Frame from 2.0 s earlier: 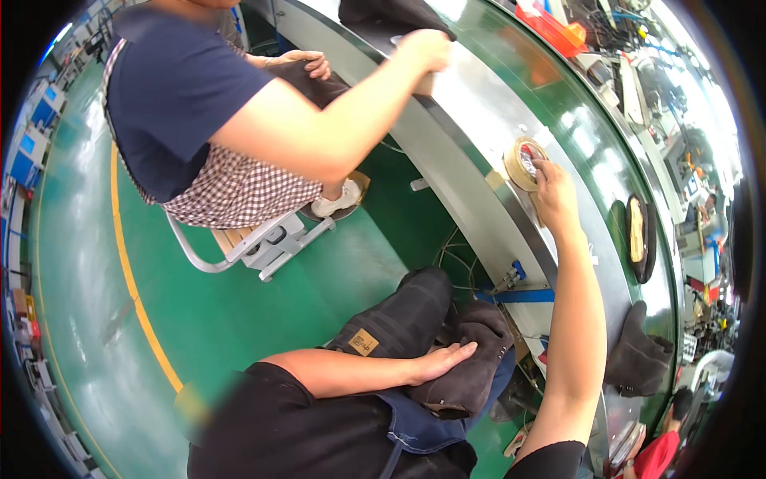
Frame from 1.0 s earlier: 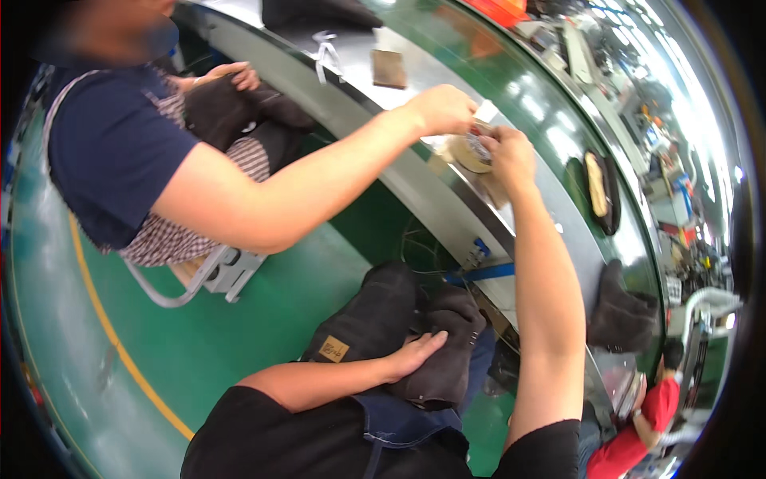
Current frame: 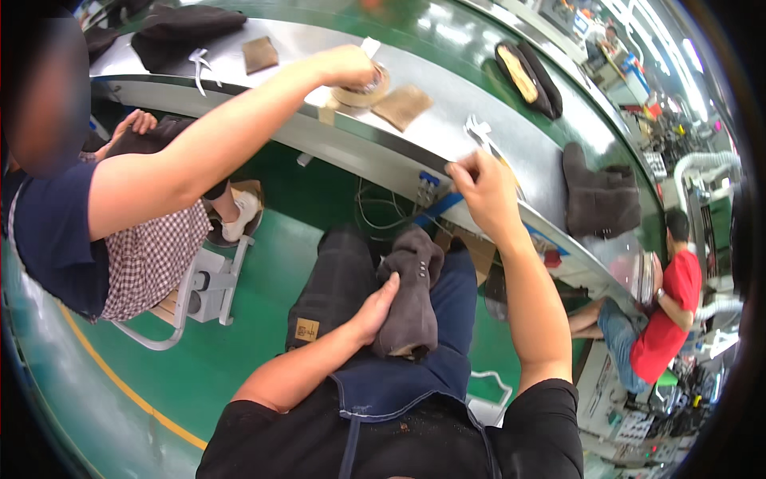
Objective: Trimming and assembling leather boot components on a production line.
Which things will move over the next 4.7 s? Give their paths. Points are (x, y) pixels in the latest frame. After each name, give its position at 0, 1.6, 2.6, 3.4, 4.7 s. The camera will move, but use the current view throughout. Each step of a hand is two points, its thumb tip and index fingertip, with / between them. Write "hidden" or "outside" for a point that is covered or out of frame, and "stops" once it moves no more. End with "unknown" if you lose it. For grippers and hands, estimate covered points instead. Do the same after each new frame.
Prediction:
yellow-handled lasting pliers: (488, 144) (488, 144) (488, 144) (458, 281) (448, 297)
left hand: (393, 274)/(415, 284) (408, 275)/(429, 288) stops
right hand: (451, 169)/(459, 172) (445, 299)/(449, 299) (489, 210)/(508, 178) (492, 299)/(481, 256) (486, 311)/(462, 285)

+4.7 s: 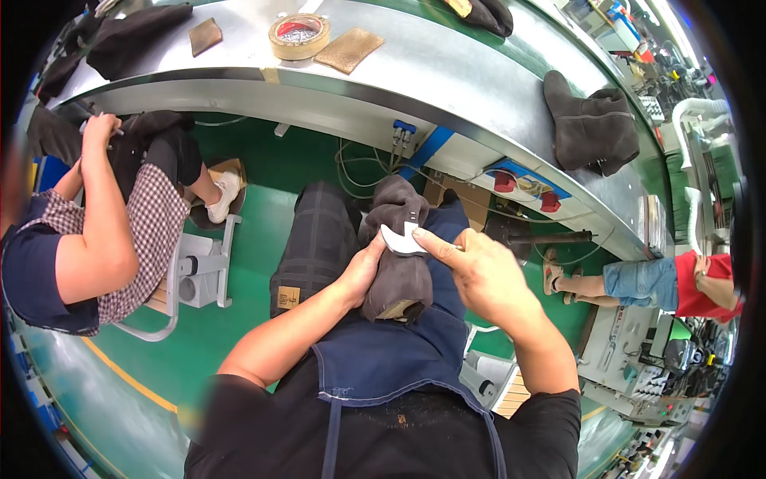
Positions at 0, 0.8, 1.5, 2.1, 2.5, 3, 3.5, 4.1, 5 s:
dark suede boot: (397, 257) (435, 238) (411, 263) (399, 264) (400, 255) (402, 248) (404, 243) (405, 246) (403, 249)
yellow-handled lasting pliers: (421, 244) (440, 266) (448, 275) (453, 256) (425, 271) (419, 257) (425, 267) (463, 219) (465, 203)
left hand: (380, 225)/(407, 238) (415, 202)/(446, 214) (400, 242)/(426, 249) (399, 265)/(379, 240) (398, 270)/(379, 233) (404, 282)/(381, 233) (410, 215)/(414, 206) (414, 227)/(406, 199) (414, 231)/(402, 199)
right hand: (465, 256)/(429, 227) (446, 262)/(462, 233) (430, 249)/(432, 247) (441, 272)/(441, 263) (442, 284)/(426, 278) (423, 280)/(436, 274) (420, 280)/(423, 290) (461, 236)/(468, 230) (476, 224)/(469, 204)

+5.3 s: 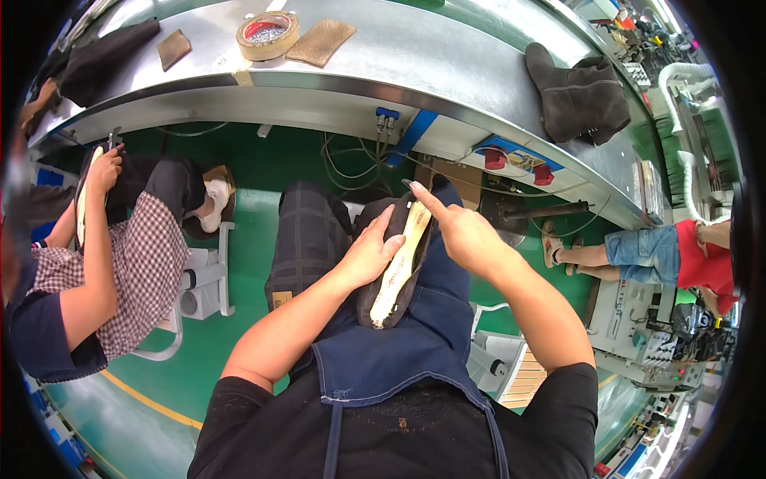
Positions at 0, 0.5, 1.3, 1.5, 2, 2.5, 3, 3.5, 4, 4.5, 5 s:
dark suede boot: hidden hidden (392, 271) (394, 270) (392, 272) (395, 267) (399, 272) (423, 245) (442, 231) (443, 233) (447, 237)
yellow-handled lasting pliers: (421, 194) (424, 178) (407, 235) (395, 252) (392, 260) (379, 294) (436, 299) (485, 269) (485, 250) (489, 250) (479, 256)
right hand: (450, 222)/(421, 180) (444, 226)/(419, 181) (432, 272)/(407, 234) (433, 287)/(398, 251) (429, 294)/(395, 259) (420, 320)/(387, 295) (437, 316)/(439, 286) (474, 294)/(476, 280) (479, 270)/(479, 261) (481, 271)/(480, 262) (478, 281)/(466, 263)

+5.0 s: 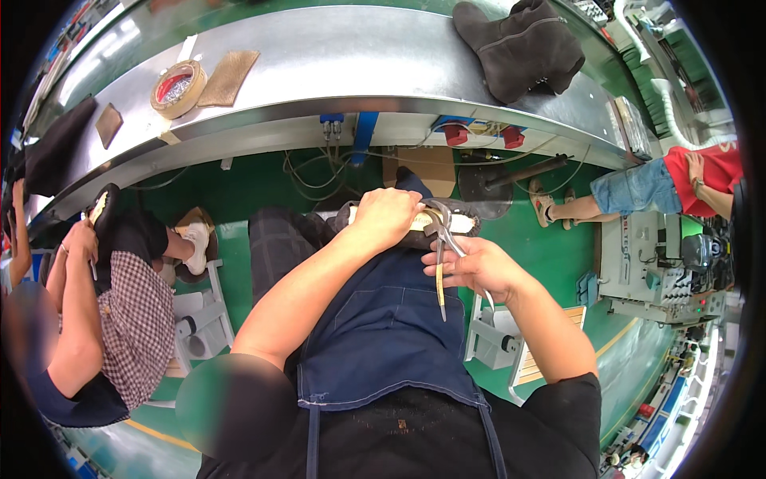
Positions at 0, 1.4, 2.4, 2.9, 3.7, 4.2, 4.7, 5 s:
yellow-handled lasting pliers: (444, 237) (460, 202) (441, 207) (416, 208) (379, 189) (374, 221) stops
left hand: (421, 210)/(413, 202) (408, 248)/(423, 216) (408, 249)/(413, 232) (403, 254)/(409, 227) (367, 246)/(353, 188) (375, 248)/(357, 187) (374, 249)/(364, 191) (373, 249)/(364, 195)
right hand: (448, 264)/(433, 247) (466, 233)/(461, 180) (450, 248)/(441, 199) (437, 251)/(419, 201) (407, 241)/(385, 189) (404, 247)/(391, 215) stops

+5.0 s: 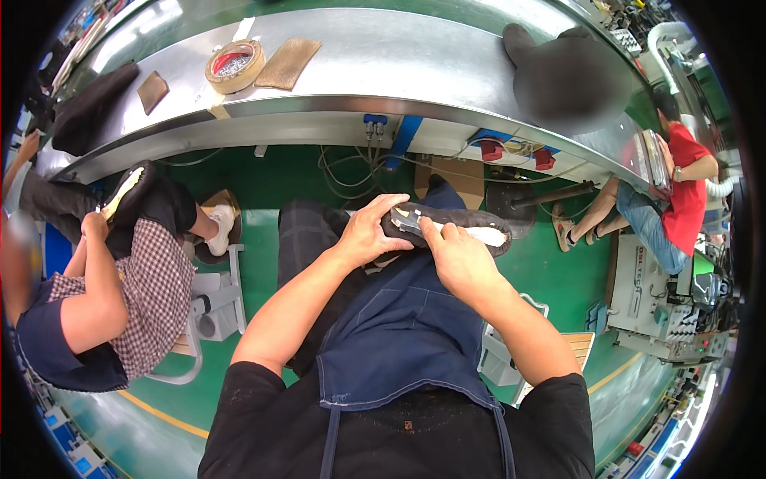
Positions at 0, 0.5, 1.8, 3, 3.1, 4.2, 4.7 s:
dark suede boot: (445, 229) (443, 227) (449, 228) outside outside (400, 16) outside
dark suede boot: (565, 78) (565, 78) (565, 78) (565, 78) (565, 78) (565, 69) (541, 55)
yellow-handled lasting pliers: (413, 225) (441, 223) (523, 197) (568, 155) (568, 154) hidden hidden
left hand: (410, 249)/(408, 194) (408, 249)/(413, 201) (412, 241)/(432, 200) (334, 33)/(374, 47) (337, 32)/(378, 44) (378, 35)/outside (394, 16)/outside
right hand: (441, 252)/(431, 221) (455, 252)/(443, 224) (513, 222)/(522, 211) (556, 169)/(555, 161) (557, 168)/(557, 160) (548, 118)/(553, 93) (511, 79)/(524, 64)

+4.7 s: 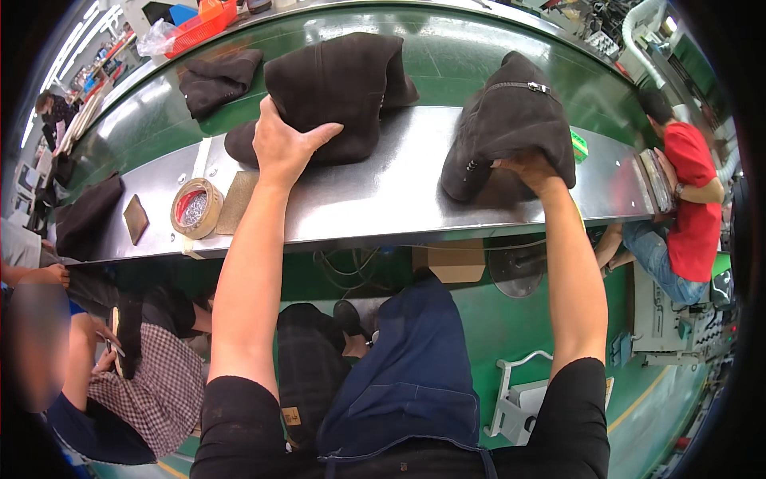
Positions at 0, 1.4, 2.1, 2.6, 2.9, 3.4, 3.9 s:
dark suede boot: (329, 102) (320, 128) (316, 138) (354, 133) (352, 137) (343, 138) (287, 58)
dark suede boot: (512, 129) (466, 104) (459, 107) (475, 117) (449, 110) (426, 120) (354, 51)
left hand: (338, 127)/(283, 95) (340, 117)/(285, 92) (346, 117)/(284, 83) (307, 102)/(321, 109) (297, 114)/(321, 110) (308, 179)/(302, 154) (306, 180)/(290, 157)
right hand: (484, 165)/(498, 137) (438, 108)/(454, 84) (435, 105)/(456, 78) (453, 115)/(446, 89) (423, 131)/(421, 114) (337, 212)/(426, 167) (331, 98)/(362, 79)

